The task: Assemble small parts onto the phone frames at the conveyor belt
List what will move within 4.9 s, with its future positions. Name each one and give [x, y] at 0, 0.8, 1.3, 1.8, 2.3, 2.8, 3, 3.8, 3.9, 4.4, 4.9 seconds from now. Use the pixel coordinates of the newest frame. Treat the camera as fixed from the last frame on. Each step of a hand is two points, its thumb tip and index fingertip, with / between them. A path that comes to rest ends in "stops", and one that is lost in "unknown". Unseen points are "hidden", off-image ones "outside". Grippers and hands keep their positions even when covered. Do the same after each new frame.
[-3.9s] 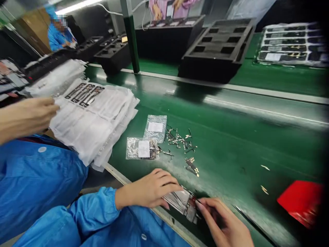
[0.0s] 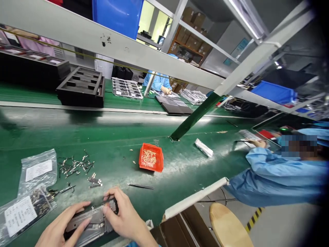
black and silver phone frame: [91, 223] [88, 213] [89, 213] [90, 211] [86, 210] [86, 208] [86, 210] [83, 213] [82, 214] [86, 213] [92, 209]
right hand: [105, 210]/[103, 200] [105, 206]/[99, 212] [104, 208]/[99, 212] [99, 210]/[95, 208] [96, 205]/[92, 207] [80, 246]/outside [77, 244]/outside [73, 246]/outside [72, 246]/outside [90, 216]/[87, 219] [99, 204]/[96, 206]

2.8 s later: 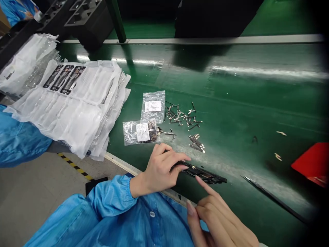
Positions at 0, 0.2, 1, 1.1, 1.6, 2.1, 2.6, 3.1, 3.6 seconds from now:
black and silver phone frame: [198, 172] [197, 173] [197, 174] [196, 175] [197, 174] [201, 174] [199, 175] [198, 178] [198, 183]
left hand: [186, 163]/[188, 161] [185, 164]/[188, 161] [186, 165]/[190, 163] [185, 165]/[190, 163] [185, 165]/[190, 162] [180, 163]/[192, 170] [179, 165]/[192, 175] [181, 168]/[176, 178] [179, 170]/[194, 182]
right hand: [189, 202]/[193, 225] [187, 197]/[193, 224] [181, 194]/[185, 215] [181, 193]/[183, 213] [197, 181]/[198, 184] [205, 174]/[205, 177] [205, 174]/[204, 176] [203, 179]/[204, 178] [201, 186]/[199, 180]

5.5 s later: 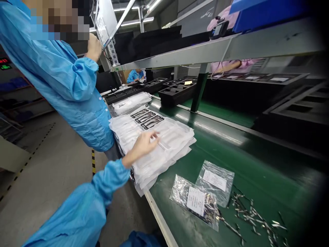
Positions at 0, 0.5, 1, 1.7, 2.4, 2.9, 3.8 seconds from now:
black and silver phone frame: [152, 122] [153, 121] [278, 246] outside outside outside outside
left hand: [159, 141]/[160, 137] [158, 118]/[154, 115] [262, 227]/[279, 232] outside outside outside outside

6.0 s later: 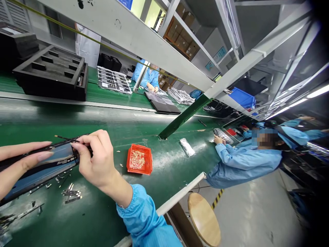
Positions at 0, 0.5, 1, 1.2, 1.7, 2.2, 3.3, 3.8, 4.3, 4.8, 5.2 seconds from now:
black and silver phone frame: [39, 169] [52, 160] [46, 211] [64, 246] [75, 241] [77, 241] [77, 237] [76, 240] [75, 242] stops
black tweezers: hidden hidden hidden [119, 195] [114, 213] [105, 224] hidden [106, 226] [107, 227] stops
thin black flex cable: [65, 139] [75, 130] [78, 192] [80, 217] hidden hidden hidden [78, 221] stops
right hand: [77, 141]/[76, 145] [79, 139]/[82, 138] [102, 172]/[104, 159] [117, 184]/[115, 182] [111, 215]/[110, 214] [98, 224]/[99, 221] unknown

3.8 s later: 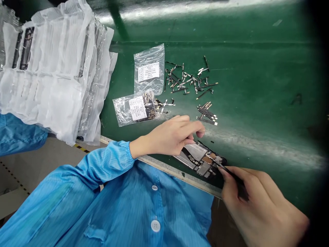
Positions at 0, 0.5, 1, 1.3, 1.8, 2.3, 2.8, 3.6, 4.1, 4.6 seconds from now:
black and silver phone frame: [198, 158] [197, 159] [197, 159] [196, 159] [198, 160] [193, 159] [191, 158] stops
black tweezers: [231, 175] [231, 176] [228, 177] [232, 179] [231, 179] [247, 171] [264, 171] outside stops
thin black flex cable: [207, 147] [207, 149] [207, 148] [208, 149] [209, 149] [212, 143] [222, 143] [241, 73] stops
thin black flex cable: hidden hidden hidden hidden hidden hidden hidden hidden [224, 89] [209, 101]
left hand: [189, 136]/[196, 140] [186, 136]/[197, 141] [187, 136]/[195, 141] [189, 137]/[191, 143] [189, 137]/[191, 144] [195, 143]/[205, 138] [206, 138]/[203, 136] [218, 65]/[228, 66] [225, 91]/[210, 99] [196, 84]/[218, 75]
right hand: [224, 171]/[228, 171] [224, 172]/[229, 171] [220, 169]/[224, 169] [224, 169]/[225, 167] [222, 167]/[222, 168] [231, 162]/[231, 158] [247, 159]/[246, 154] [218, 117]/[214, 117] [219, 98]/[220, 106] [218, 106]/[233, 117]

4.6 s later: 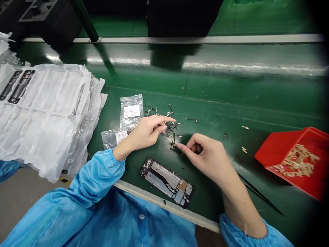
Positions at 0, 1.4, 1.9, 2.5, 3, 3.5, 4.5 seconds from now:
thin black flex cable: [174, 139] [188, 139] [195, 171] [193, 174] [196, 176] [183, 180] [179, 177]
left hand: [164, 127]/[176, 123] [185, 142]/[190, 135] [201, 177]/[193, 177] [189, 181]/[190, 188] [201, 191]/[202, 170] [168, 200]/[177, 169] [164, 198]/[168, 166]
right hand: [180, 143]/[190, 151] [187, 145]/[184, 146] [265, 192]/[255, 178] [201, 183]/[191, 177] [250, 192]/[245, 186] [193, 185]/[191, 190] [187, 183]/[185, 188]

